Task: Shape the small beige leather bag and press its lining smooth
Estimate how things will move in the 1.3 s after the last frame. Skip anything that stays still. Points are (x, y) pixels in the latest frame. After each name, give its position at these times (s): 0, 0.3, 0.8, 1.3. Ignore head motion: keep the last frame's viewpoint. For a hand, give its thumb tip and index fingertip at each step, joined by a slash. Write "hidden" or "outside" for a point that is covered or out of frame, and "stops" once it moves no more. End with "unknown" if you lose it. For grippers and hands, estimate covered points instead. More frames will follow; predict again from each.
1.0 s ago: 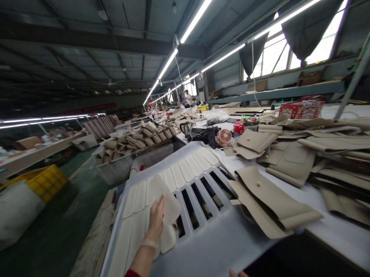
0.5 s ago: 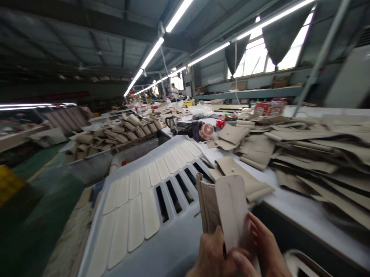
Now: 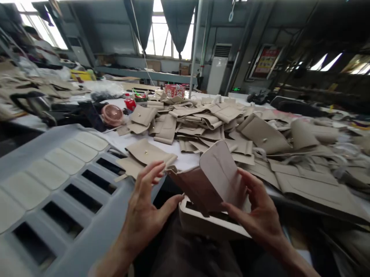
small beige leather bag: (201, 199) (214, 201) (216, 200) (209, 213)
cream rounded lining panel: (223, 175) (230, 180) (230, 183) (221, 194)
left hand: (178, 193)/(166, 168) (191, 183)/(193, 163) (191, 184)/(196, 172) (190, 197)/(193, 193)
right hand: (225, 200)/(239, 171) (232, 199)/(246, 176) (232, 200)/(244, 179) (233, 207)/(231, 186)

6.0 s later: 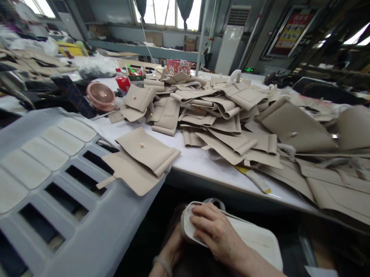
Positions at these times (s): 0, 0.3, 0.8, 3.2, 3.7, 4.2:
small beige leather bag: (228, 240) (236, 242) (243, 247) hidden hidden (242, 256)
cream rounded lining panel: (234, 235) (240, 237) (246, 242) hidden hidden (249, 257)
right hand: (196, 229)/(188, 225) (201, 231)/(195, 223) (206, 230)/(197, 220) unknown

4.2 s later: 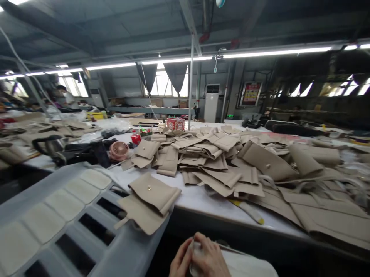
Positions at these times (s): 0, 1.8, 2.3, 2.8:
small beige leather bag: (231, 264) (242, 265) (240, 268) (235, 271)
left hand: (189, 249)/(192, 240) outside outside outside

